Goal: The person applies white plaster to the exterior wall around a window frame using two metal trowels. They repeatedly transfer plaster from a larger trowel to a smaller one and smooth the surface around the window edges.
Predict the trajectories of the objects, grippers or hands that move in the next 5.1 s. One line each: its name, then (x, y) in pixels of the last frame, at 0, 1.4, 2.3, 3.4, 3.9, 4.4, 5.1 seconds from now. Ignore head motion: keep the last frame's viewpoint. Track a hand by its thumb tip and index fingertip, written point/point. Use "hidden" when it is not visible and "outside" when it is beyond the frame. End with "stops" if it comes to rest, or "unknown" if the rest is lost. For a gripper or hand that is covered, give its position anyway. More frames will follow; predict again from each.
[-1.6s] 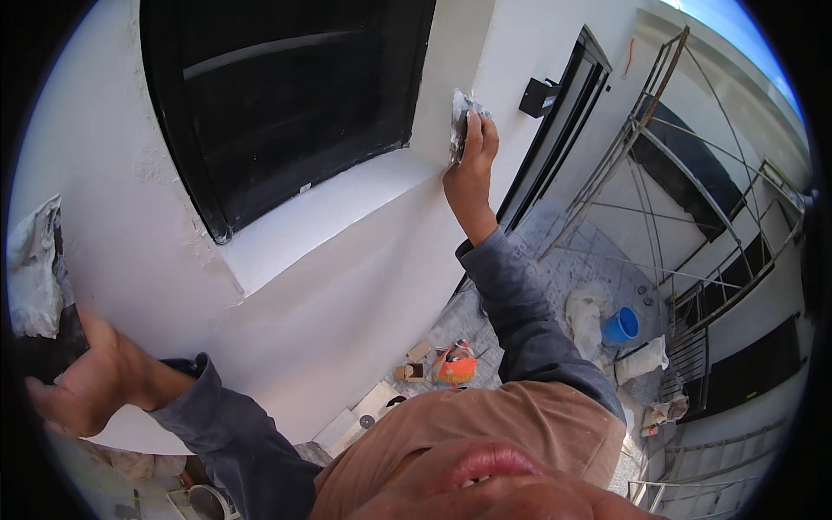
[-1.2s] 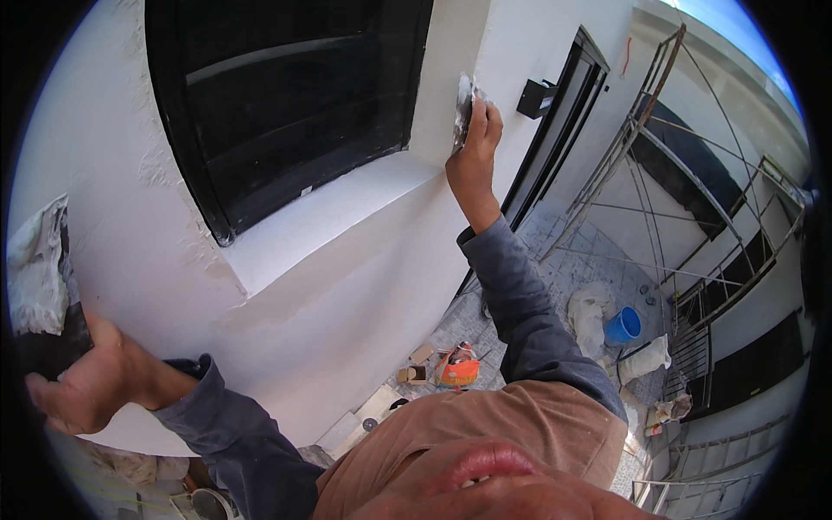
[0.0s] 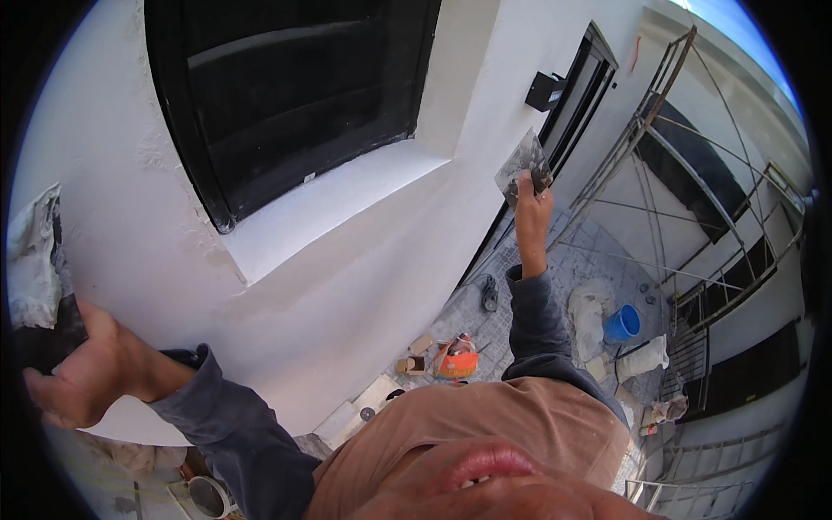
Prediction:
larger metal trowel: (42, 286) (326, 411) (338, 408) (334, 408) (356, 367) (392, 359) (363, 400)
smaller metal trowel: (524, 170) (511, 6) outside (566, 69) (483, 258) (519, 95) (498, 94)
right hand: (524, 174)/(517, 171) (509, 20)/outside (522, 7)/outside (565, 79)/(561, 64) (480, 267)/(476, 266) (522, 111)/(525, 81) (489, 110)/(503, 76)

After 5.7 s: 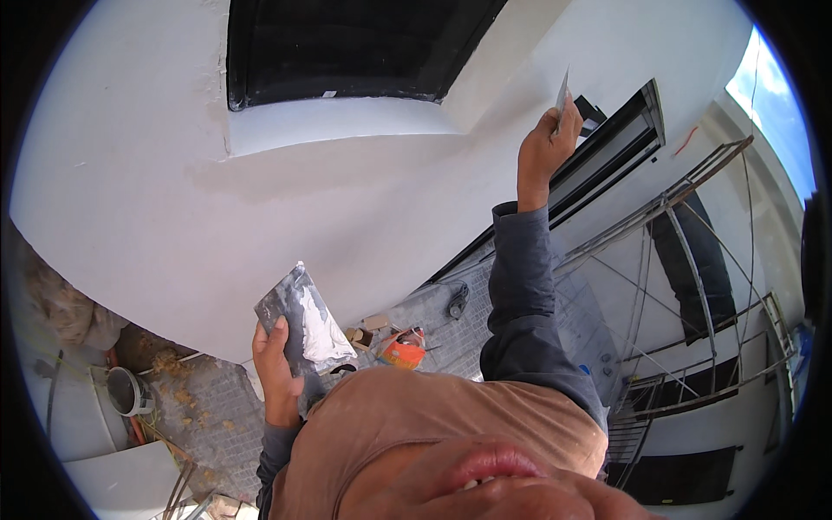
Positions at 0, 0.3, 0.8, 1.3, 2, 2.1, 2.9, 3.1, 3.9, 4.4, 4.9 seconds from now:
larger metal trowel: (303, 322) (322, 309) (311, 323) (193, 293) (186, 285) (184, 283) (181, 272) (181, 272) (180, 267) (246, 293) (378, 260)
smaller metal trowel: (562, 99) (529, 105) (548, 91) (550, 95) (608, 50) (588, 53) (590, 29) (578, 37) (564, 122) (415, 289) (436, 284)
left hand: (279, 318)/(284, 304) (298, 305)/(305, 290) (290, 317)/(295, 302) (163, 304)/(163, 276) (157, 290)/(158, 268) (156, 289)/(156, 267) (153, 276)/(154, 258) (152, 275)/(154, 254) (152, 273)/(154, 250) (220, 279)/(229, 261) (373, 236)/(379, 234)
right hand: (545, 113)/(565, 88) (516, 118)/(534, 92) (532, 101)/(556, 76) (536, 105)/(554, 78) (600, 59)/(606, 34) (582, 63)/(588, 40) (597, 58)/(596, 22) (575, 65)/(580, 31) (565, 116)/(560, 118) (414, 280)/(412, 275) (460, 295)/(431, 293)

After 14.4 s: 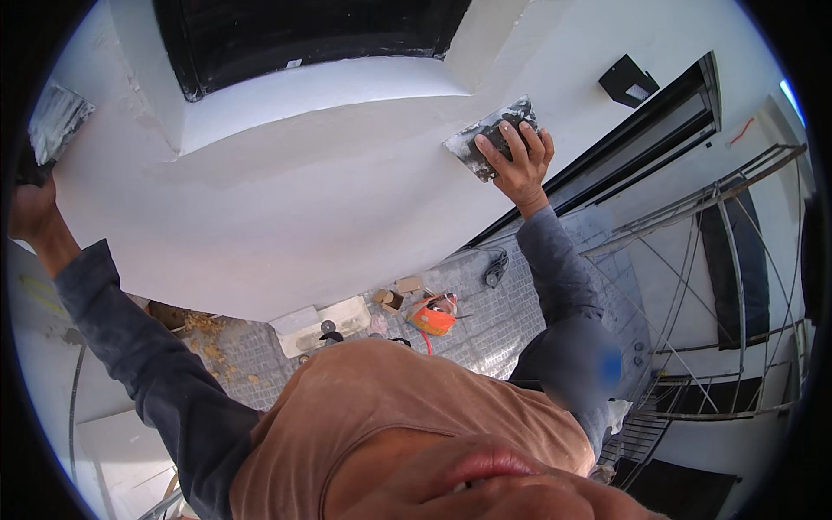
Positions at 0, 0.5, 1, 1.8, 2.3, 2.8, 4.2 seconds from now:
smaller metal trowel: (493, 139) (434, 162) (456, 163) (468, 123) (506, 135) (420, 179) (433, 227)
right hand: (487, 145)/(475, 137) (436, 172)/(428, 146) (461, 163)/(459, 142) (451, 136)/(457, 115) (485, 150)/(508, 121) (400, 188)/(412, 164) (410, 243)/(430, 209)

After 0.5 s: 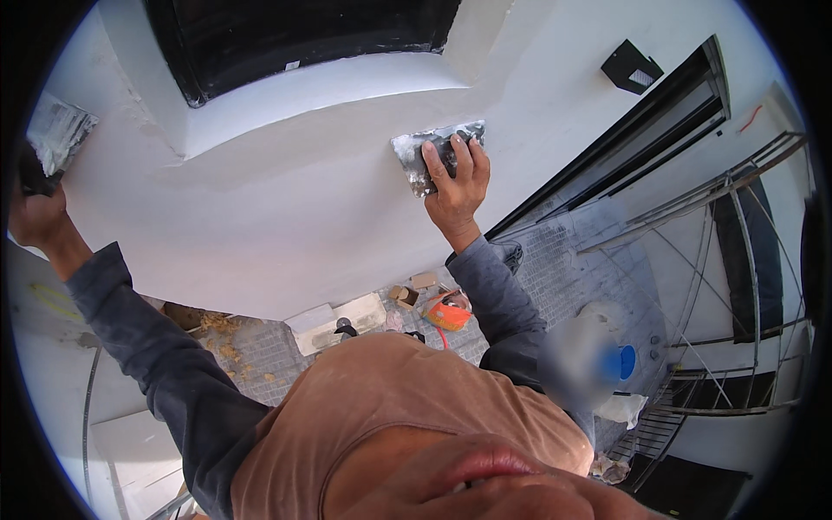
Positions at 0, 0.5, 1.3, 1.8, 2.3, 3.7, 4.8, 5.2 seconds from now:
larger metal trowel: hidden hidden hidden hidden hidden (119, 208) (347, 210) (352, 203)
smaller metal trowel: (438, 156) (460, 156) (471, 116) (509, 127) (424, 173) (438, 221) (456, 263) (492, 216)
right hand: (441, 166)/(431, 141) (466, 156)/(463, 135) (454, 130)/(458, 109) (490, 142)/(511, 113) (405, 184)/(415, 159) (416, 238)/(434, 203) (457, 285)/(410, 267) (481, 253)/(449, 225)

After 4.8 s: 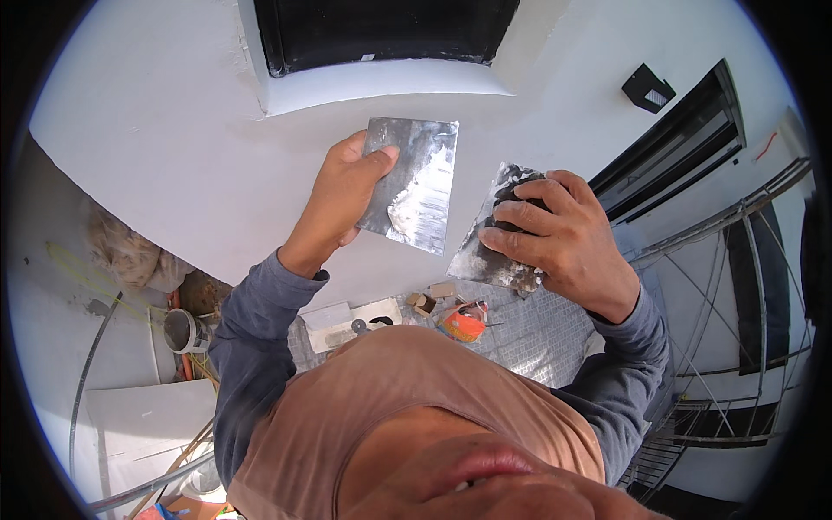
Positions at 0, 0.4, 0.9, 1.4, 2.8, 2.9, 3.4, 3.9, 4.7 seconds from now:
larger metal trowel: (410, 182) (413, 178) (192, 60) (130, 62) (132, 73) (133, 75) (140, 80) (139, 78) (142, 73)
smaller metal trowel: (504, 227) (532, 197) (628, 38) (635, 14) outside outside (613, 15) (599, 26) (604, 76)
left hand: (400, 153)/(419, 147) (398, 157)/(416, 152) (142, 82)/(159, 53) (105, 97)/(98, 79) (137, 99)/(97, 96) stops
right hand: (502, 251)/(468, 225) (520, 231)/(499, 198) (609, 60)/(603, 37) (625, 31)/(612, 10) (616, 3)/outside (617, 5)/outside (614, 31)/outside (605, 44)/(591, 26) (590, 82)/(588, 63)

